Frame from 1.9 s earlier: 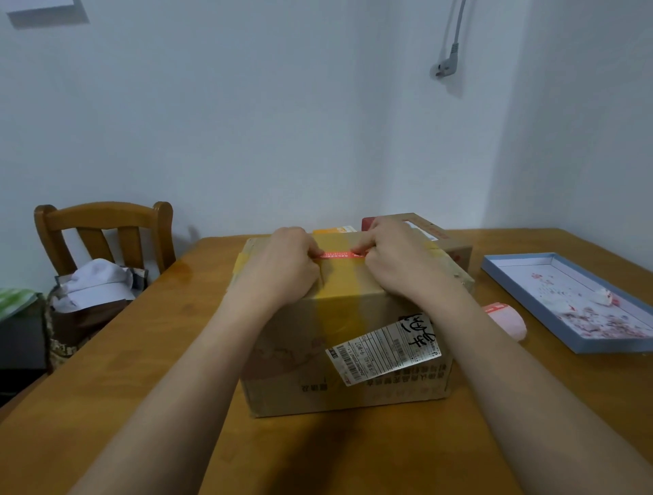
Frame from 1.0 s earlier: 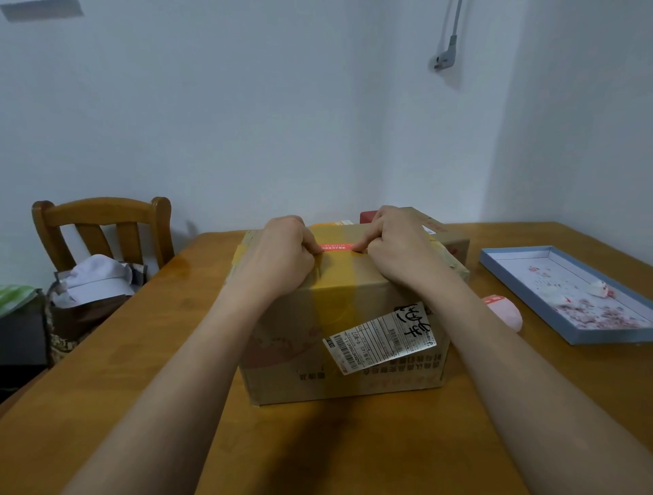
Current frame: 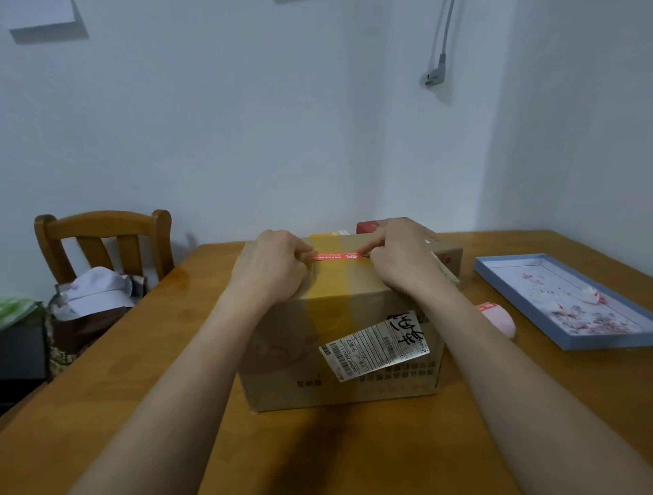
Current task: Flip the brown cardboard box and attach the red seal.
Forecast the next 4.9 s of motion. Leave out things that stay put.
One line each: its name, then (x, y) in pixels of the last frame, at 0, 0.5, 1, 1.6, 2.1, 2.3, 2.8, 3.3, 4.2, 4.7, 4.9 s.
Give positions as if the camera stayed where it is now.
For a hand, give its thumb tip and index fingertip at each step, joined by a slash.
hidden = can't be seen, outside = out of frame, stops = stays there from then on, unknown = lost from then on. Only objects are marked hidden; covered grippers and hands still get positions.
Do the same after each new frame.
large brown cardboard box: (340, 320) (340, 320) (340, 320) (340, 320) (340, 320) (340, 320) (340, 320) (335, 323) (296, 306) (316, 344) (320, 340)
left hand: (286, 260)/(312, 247) (288, 257)/(309, 261) (293, 255)/(316, 263) (294, 254)/(321, 262) (292, 248)/(315, 260) (267, 231)/(285, 238) (201, 274)/(204, 279) (198, 309)/(211, 318) (143, 281)/(158, 301) (170, 284)/(178, 301) (168, 308)/(177, 325)
right hand: (381, 248)/(357, 252) (381, 254)/(370, 254) (376, 255)/(345, 258) (375, 252)/(346, 256) (380, 248)/(350, 250) (410, 229)/(379, 222) (469, 270)/(455, 276) (450, 307)/(431, 315) (415, 261)/(395, 280) (443, 276)/(424, 290) (444, 306)/(437, 316)

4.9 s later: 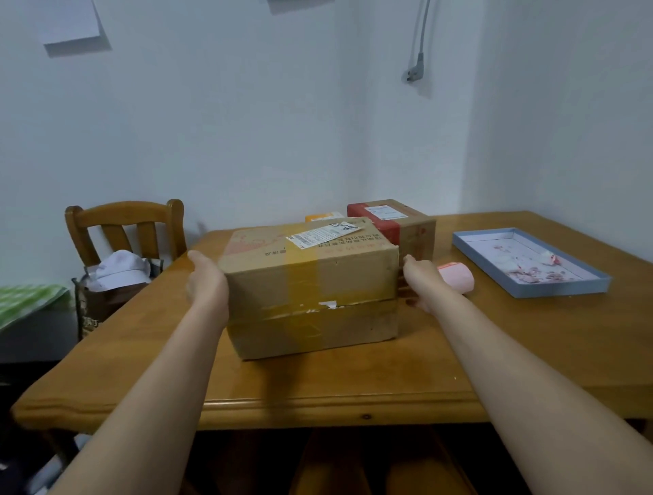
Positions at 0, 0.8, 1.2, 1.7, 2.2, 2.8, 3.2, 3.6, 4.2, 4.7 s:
large brown cardboard box: (309, 286) (309, 276) (302, 271) stops
pink roll of red seal stickers: (455, 280) (455, 280) (455, 280) (455, 280) (450, 277) (444, 279) (443, 280) (444, 277) stops
left hand: (191, 252)/(196, 272) (195, 213)/(210, 235) (241, 203)/(235, 201) (413, 236)/(421, 229) (443, 276)/(435, 268) (429, 265)/(423, 278) (433, 273)/(427, 280) (436, 277)/(431, 278) (438, 278)/(436, 277) (440, 282)/(435, 277)
right hand: (407, 255)/(406, 268) (411, 213)/(398, 228) (419, 230)/(400, 243) (472, 247)/(460, 246) (475, 266)/(475, 265) (467, 265)/(465, 269) (464, 272)/(462, 268) (464, 271)/(468, 260) (443, 279)/(444, 275) (445, 282)/(447, 278)

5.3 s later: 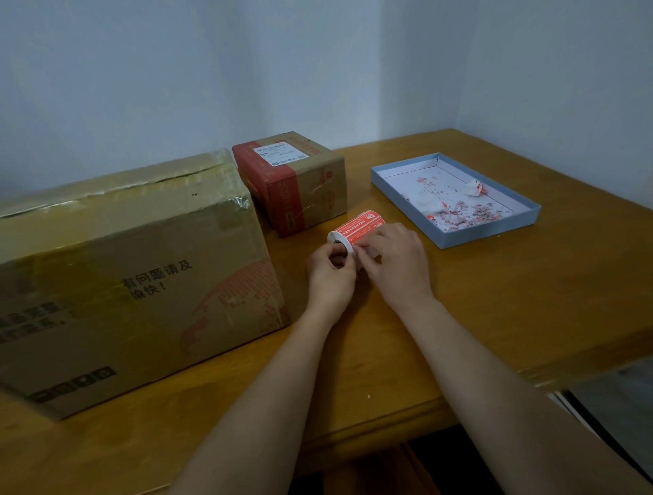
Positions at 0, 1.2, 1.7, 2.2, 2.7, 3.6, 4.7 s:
pink roll of red seal stickers: (357, 235) (354, 235) (356, 236) (350, 237) (349, 236) (332, 219) (332, 219)
red seal sticker: (363, 228) (363, 232) (372, 231) (383, 221) (405, 210) (366, 188) (218, 113)
left hand: (352, 249)/(346, 239) (352, 246)/(346, 240) (351, 239)/(350, 242) (338, 239)/(334, 240) (335, 240)/(327, 239) (350, 197)/(355, 208) (165, 124)/(169, 138)
right hand: (357, 250)/(362, 243) (357, 240)/(364, 242) (369, 234)/(373, 234) (397, 222)/(398, 224) (407, 220)/(406, 220) (359, 206)/(361, 206) (265, 96)/(271, 107)

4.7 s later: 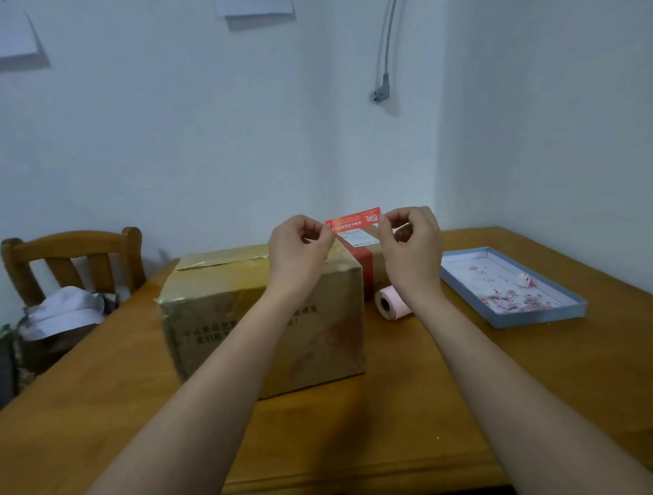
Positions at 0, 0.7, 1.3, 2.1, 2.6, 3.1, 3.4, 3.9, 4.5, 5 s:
red seal sticker: (354, 219) (253, 225) (259, 234) (261, 253) (261, 255) (262, 257) (262, 259) (264, 258) (258, 256) (258, 256)
left hand: (327, 224)/(328, 232) (235, 223)/(237, 231) (238, 233)/(236, 251) (246, 249)/(241, 259) (248, 251)/(241, 260) (251, 253)/(245, 262) (252, 255)/(245, 262) (246, 256)/(235, 246) (232, 263)/(257, 243) (230, 264)/(261, 248)
right hand: (384, 214)/(386, 219) (276, 214)/(286, 221) (282, 223)/(287, 238) (283, 246)/(290, 253) (282, 249)/(288, 256) (284, 249)/(291, 259) (284, 251)/(290, 259) (287, 250)/(290, 238) (291, 245)/(264, 242) (282, 250)/(261, 256)

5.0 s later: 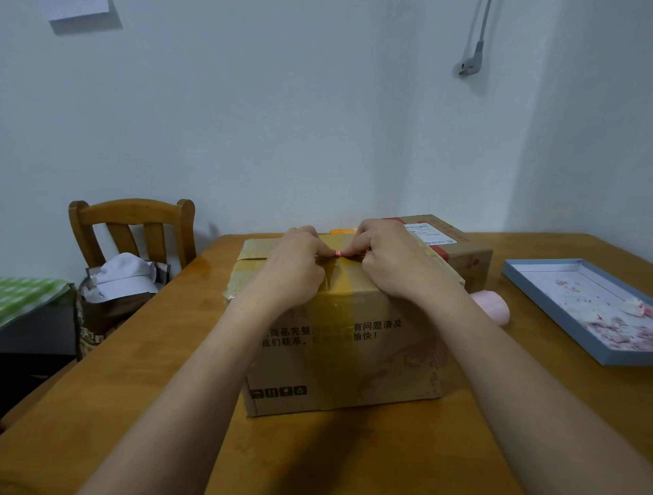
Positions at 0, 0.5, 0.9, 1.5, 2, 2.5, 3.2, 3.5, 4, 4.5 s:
left hand: (303, 258)/(336, 242) (311, 254)/(334, 251) (311, 256)/(335, 253) (307, 253)/(328, 253) (286, 249)/(310, 248) (309, 250)/(334, 244) (300, 260)/(307, 269) (306, 251)/(321, 242) (309, 253)/(326, 261) (308, 255)/(328, 257)
right hand: (364, 248)/(337, 251) (364, 249)/(340, 258) (363, 249)/(336, 260) (372, 249)/(352, 256) (396, 246)/(361, 247) (365, 243)/(341, 244) (385, 241)/(372, 254) (374, 249)/(333, 249) (369, 249)/(332, 250) (367, 248)/(324, 248)

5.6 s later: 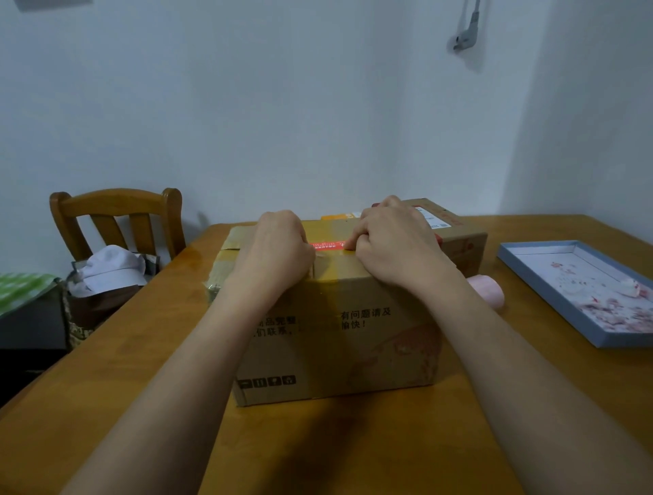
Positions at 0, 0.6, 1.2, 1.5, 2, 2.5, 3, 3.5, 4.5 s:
large brown cardboard box: (329, 308) (329, 308) (329, 308) (329, 308) (329, 308) (329, 308) (329, 308) (331, 309) (271, 307)
left hand: (291, 245)/(301, 252) (270, 237)/(290, 239) (276, 240)/(303, 235) (275, 243)/(295, 247) (291, 238)/(322, 236) (296, 238)/(321, 242) (288, 239)/(300, 244) (246, 229)/(233, 236) (190, 198)/(143, 203)
right hand: (365, 231)/(345, 243) (386, 229)/(365, 235) (381, 235)/(345, 238) (383, 235)/(351, 239) (367, 236)/(331, 241) (364, 240)/(338, 247) (377, 234)/(358, 247) (415, 220)/(409, 219) (343, 209)/(372, 198)

